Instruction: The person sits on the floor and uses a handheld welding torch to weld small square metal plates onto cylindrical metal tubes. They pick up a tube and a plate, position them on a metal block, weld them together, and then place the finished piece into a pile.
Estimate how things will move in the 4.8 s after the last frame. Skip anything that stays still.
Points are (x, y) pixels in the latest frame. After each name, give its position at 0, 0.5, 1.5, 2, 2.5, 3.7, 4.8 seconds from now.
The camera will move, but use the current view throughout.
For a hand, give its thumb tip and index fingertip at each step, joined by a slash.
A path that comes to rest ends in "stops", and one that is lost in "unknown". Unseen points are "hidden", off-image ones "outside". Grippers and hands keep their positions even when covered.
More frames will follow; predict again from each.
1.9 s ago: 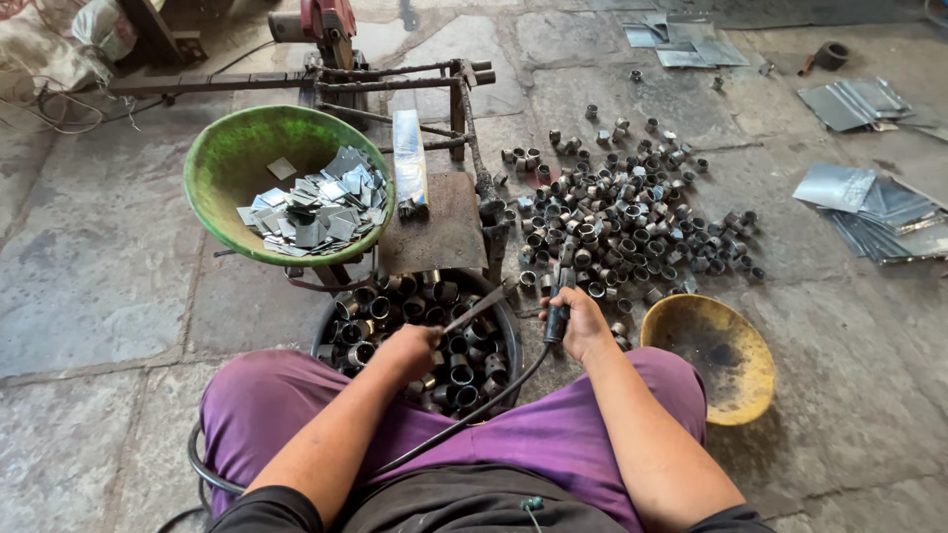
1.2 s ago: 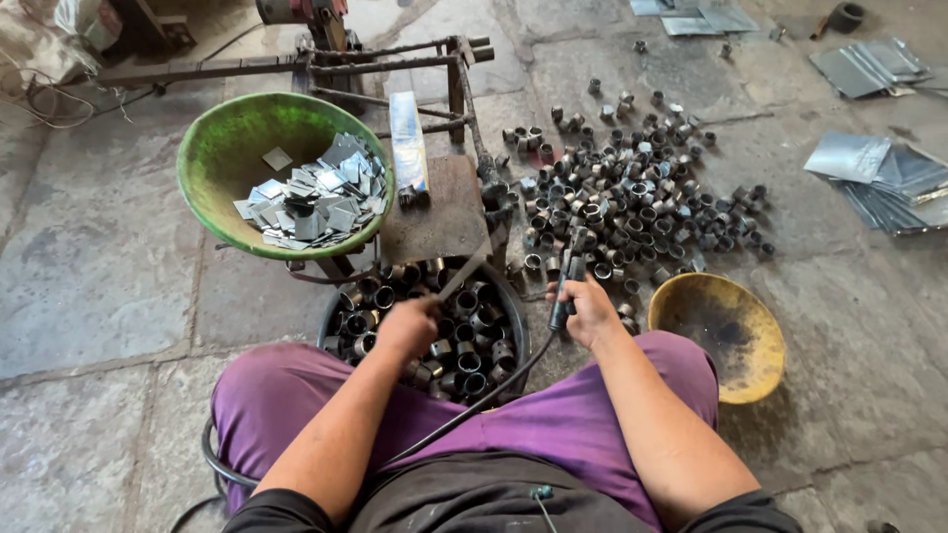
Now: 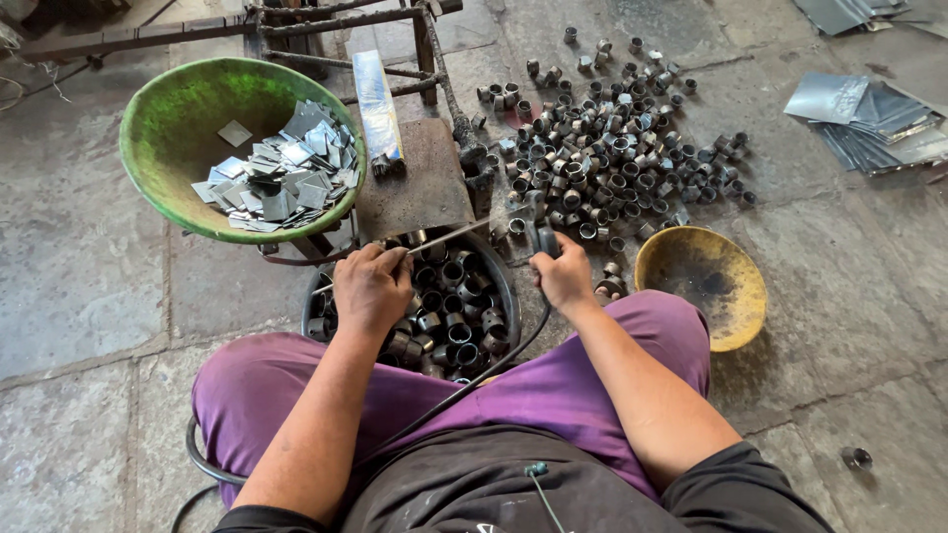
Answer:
black welding electrode holder with cable: (544, 256) (544, 254) (537, 252) (538, 256) (533, 268) (614, 291) (605, 221)
thin welding rod: (427, 246) (426, 249) (420, 254) (423, 251) (435, 232) (567, 212) (553, 210)
left hand: (407, 260)/(402, 253) (409, 264)/(405, 258) (412, 264)/(407, 256) (410, 263)/(406, 252) (377, 250)/(368, 248) unknown
right hand: (536, 256)/(533, 250) (541, 257)/(538, 256) (532, 261)/(527, 259) (534, 257)/(531, 249) (529, 281)/(525, 259) (620, 262)/(614, 275) (585, 221)/(599, 224)

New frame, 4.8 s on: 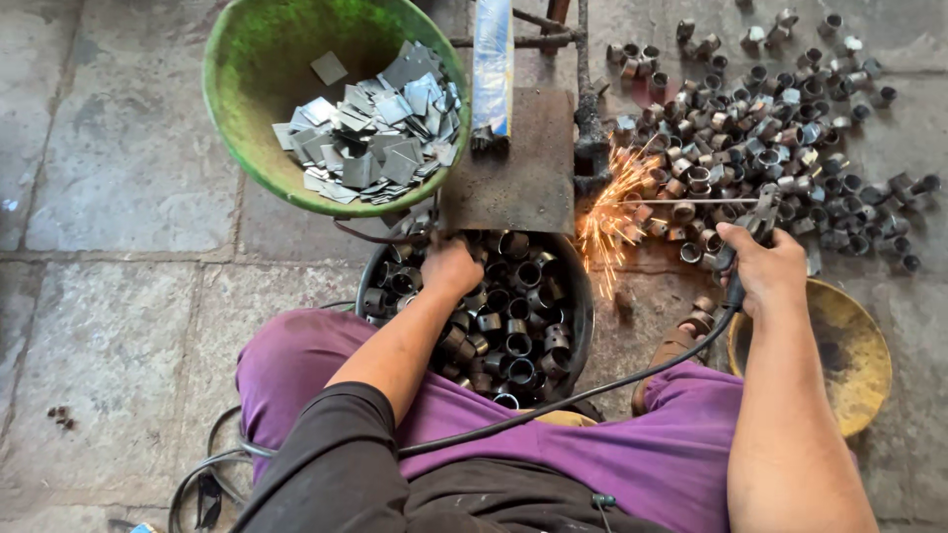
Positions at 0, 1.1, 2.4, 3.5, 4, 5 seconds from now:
black welding electrode holder with cable: (749, 237) (715, 235) (700, 239) (735, 251) (706, 252) (765, 262)
thin welding rod: (687, 201) (648, 199) (636, 205) (660, 220) (639, 213) (692, 228)
short metal tube: hidden (534, 203) (536, 212) (527, 226) stops
left hand: (475, 268)/(460, 250) (524, 220)/(533, 214) (399, 187)/(387, 176) (524, 237)/(521, 207) (526, 241)/(515, 198) (521, 239)/(509, 193)
right hand: (723, 229)/(739, 236) (682, 253)/(719, 228) (672, 265)/(717, 227) (703, 253)/(719, 254) (675, 267)/(718, 237) (729, 254)/(750, 260)

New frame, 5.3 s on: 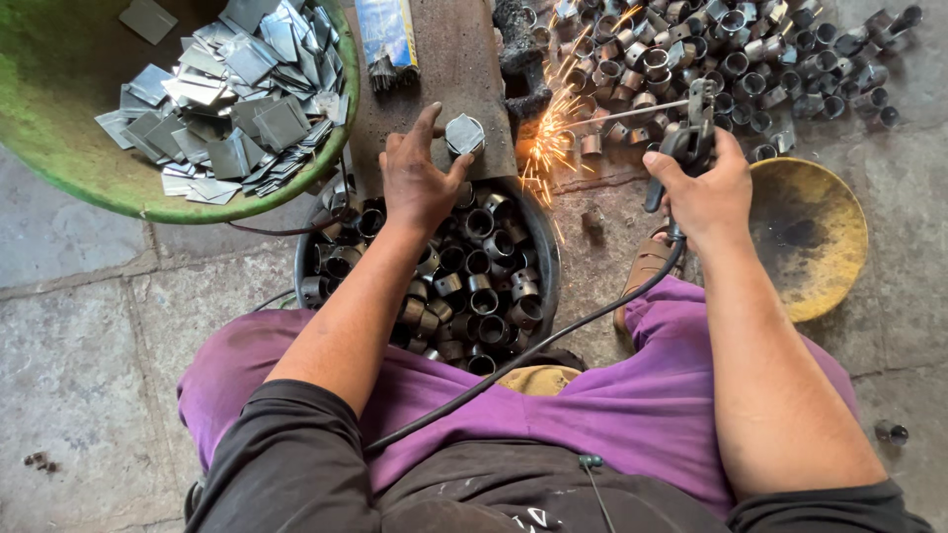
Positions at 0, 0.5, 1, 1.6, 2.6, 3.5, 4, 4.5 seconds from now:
black welding electrode holder with cable: (692, 141) (683, 144) (666, 147) (695, 143) (699, 143) (765, 142) (725, 261) (662, 283)
thin welding rod: (622, 114) (604, 114) (589, 119) (621, 119) (616, 116) (678, 45) (600, 150) (550, 187)
left hand: (469, 163)/(438, 106) (469, 157)/(457, 142) (470, 157)/(456, 142) (469, 158)/(458, 143) (468, 160)/(454, 138) (468, 160)/(454, 141) (465, 159)/(452, 148) (464, 159)/(452, 149)
right hand: (652, 158)/(680, 148) (647, 164)/(683, 143) (632, 176)/(667, 140) (658, 146)/(674, 147) (662, 145)/(676, 136) (703, 154)/(764, 129) (665, 275)/(713, 243) (617, 301)/(654, 264)

